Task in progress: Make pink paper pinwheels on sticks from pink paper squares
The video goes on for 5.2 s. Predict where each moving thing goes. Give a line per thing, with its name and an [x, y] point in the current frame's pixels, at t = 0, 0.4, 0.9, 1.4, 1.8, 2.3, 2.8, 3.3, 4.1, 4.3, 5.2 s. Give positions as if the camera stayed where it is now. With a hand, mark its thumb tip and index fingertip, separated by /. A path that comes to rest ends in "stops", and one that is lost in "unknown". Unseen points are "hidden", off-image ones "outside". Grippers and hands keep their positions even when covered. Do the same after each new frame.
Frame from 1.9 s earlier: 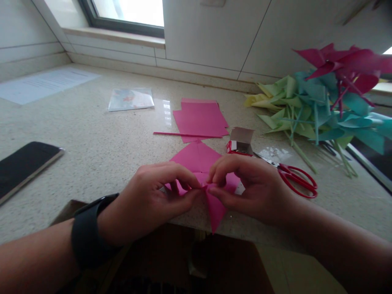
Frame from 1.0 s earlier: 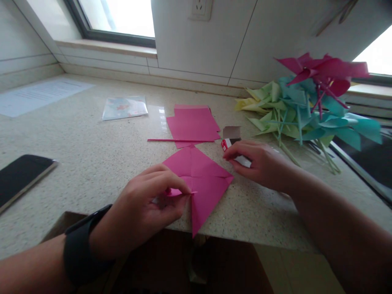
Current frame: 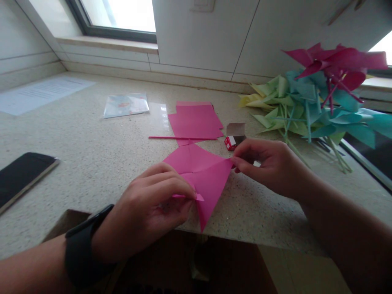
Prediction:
pink paper pinwheel head: [194, 173] [190, 174] [192, 174] [190, 173] [190, 173] [191, 173] [190, 173] [190, 173] [192, 173] [194, 172] [193, 165]
right hand: [232, 163]/[234, 166] [222, 166]/[222, 161] [230, 173]/[224, 162] [215, 174]/[213, 168] [212, 176]/[208, 172] [208, 181]/[206, 182] [208, 179]/[204, 181] [205, 179]/[197, 172] [210, 187]/[210, 187] [211, 188]/[210, 189] [208, 183]/[208, 185]

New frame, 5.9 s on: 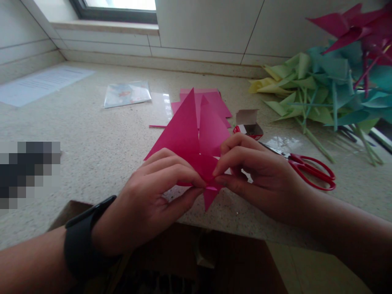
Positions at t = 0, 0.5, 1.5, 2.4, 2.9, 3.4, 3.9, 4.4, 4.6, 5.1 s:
pink paper pinwheel head: [200, 154] [201, 153] [203, 156] [203, 174] [203, 175] [203, 177] [206, 179] [206, 182] [206, 185] [206, 185]
left hand: [197, 188]/[202, 190] [197, 187]/[202, 186] [198, 190]/[203, 184] [189, 192]/[196, 193] [189, 192]/[196, 194] [189, 194]/[196, 197] [190, 198]/[199, 202] [193, 197]/[199, 200] [193, 197]/[200, 199] [197, 198]/[206, 199]
right hand: [216, 176]/[216, 178] [218, 179]/[215, 183] [213, 189]/[214, 190] [239, 145]/[232, 142] [248, 177]/[240, 176] [246, 167]/[237, 167] [222, 153]/[224, 138] [229, 162]/[226, 157] [225, 177]/[215, 167] [225, 181]/[218, 181]

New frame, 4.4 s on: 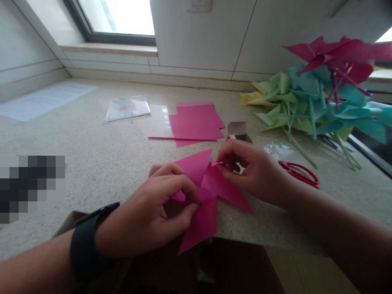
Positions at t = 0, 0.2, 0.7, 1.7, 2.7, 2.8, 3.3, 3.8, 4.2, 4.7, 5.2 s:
left hand: [190, 204]/[195, 207] [190, 204]/[197, 206] [194, 206]/[202, 205] [195, 201]/[202, 207] [193, 201]/[200, 205] [193, 201]/[200, 205] [193, 199]/[200, 198] [192, 196]/[197, 195] [193, 201]/[197, 205] [195, 212]/[198, 215] [194, 199]/[195, 201]
right hand: [222, 171]/[219, 166] [219, 185]/[210, 175] [219, 189]/[213, 189] [211, 195]/[209, 198] [209, 199]/[208, 204] [210, 199]/[208, 203] [210, 208]/[206, 200] [214, 201]/[212, 198] [222, 159]/[217, 155] [196, 164]/[193, 165] [211, 152]/[208, 152]

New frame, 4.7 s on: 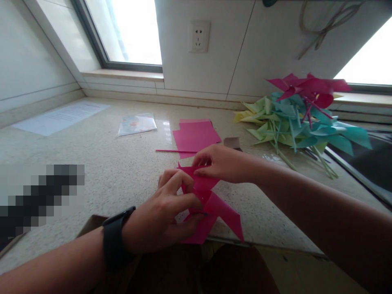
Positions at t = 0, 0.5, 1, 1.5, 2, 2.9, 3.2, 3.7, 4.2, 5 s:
pink paper pinwheel head: [203, 198] [206, 193] [205, 190] [204, 192] [202, 191] [201, 193] [201, 193] [200, 193] [200, 193] [195, 184]
left hand: [198, 213]/[201, 215] [197, 203]/[198, 205] [197, 202]/[198, 204] [204, 202]/[199, 206] [198, 200]/[199, 206] [195, 199]/[194, 205] [196, 198]/[195, 203] [195, 197]/[193, 203] [195, 195]/[194, 200] [200, 193]/[199, 177]
right hand: [197, 173]/[195, 174] [210, 163]/[207, 163] [214, 167]/[209, 169] [207, 176]/[206, 174] [205, 182]/[207, 179] [207, 186]/[208, 186] [208, 188]/[208, 188] [206, 190]/[207, 190] [206, 198]/[207, 190] [209, 186]/[215, 171]

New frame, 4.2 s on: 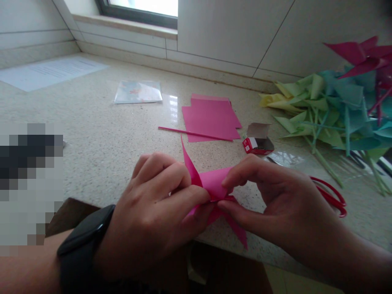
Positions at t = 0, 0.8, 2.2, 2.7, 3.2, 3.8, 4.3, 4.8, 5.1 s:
pink paper pinwheel head: [214, 194] [209, 182] [217, 189] [216, 187] [214, 187] [217, 186] [216, 191] [222, 207] [228, 224]
left hand: [208, 197]/[204, 202] [218, 197]/[215, 171] [213, 201]/[216, 178] [213, 197]/[217, 180] [208, 195]/[211, 179] [210, 197]/[220, 184] [211, 198]/[220, 193] [217, 229]/[220, 208] [226, 264]/[229, 227]
right hand: [222, 202]/[226, 192] [230, 187]/[250, 169] unknown

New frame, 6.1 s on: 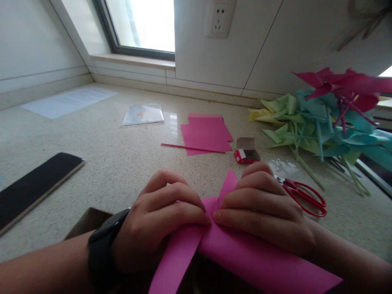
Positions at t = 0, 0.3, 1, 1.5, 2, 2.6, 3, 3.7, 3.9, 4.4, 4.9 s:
pink paper pinwheel head: [211, 222] [212, 222] [223, 188] [213, 197] [211, 193] [206, 186] [204, 175] [216, 169] [212, 171] stops
left hand: [207, 236]/[214, 223] [207, 236]/[214, 223] [191, 195]/[190, 182] [215, 199]/[217, 199] [212, 198]/[214, 194] [213, 187]/[216, 182] [207, 174]/[206, 172] [217, 173]/[216, 168] [214, 175]/[214, 169] [214, 175]/[213, 174] [217, 176]/[212, 176]
right hand: [234, 214]/[215, 221] [233, 212]/[216, 220] [247, 190]/[230, 189] [229, 204]/[220, 208] [229, 198]/[222, 205] [224, 188]/[216, 191] [238, 160]/[241, 149] [221, 168]/[217, 170] [216, 173]/[211, 172] [213, 177]/[209, 171] [214, 178]/[212, 175]

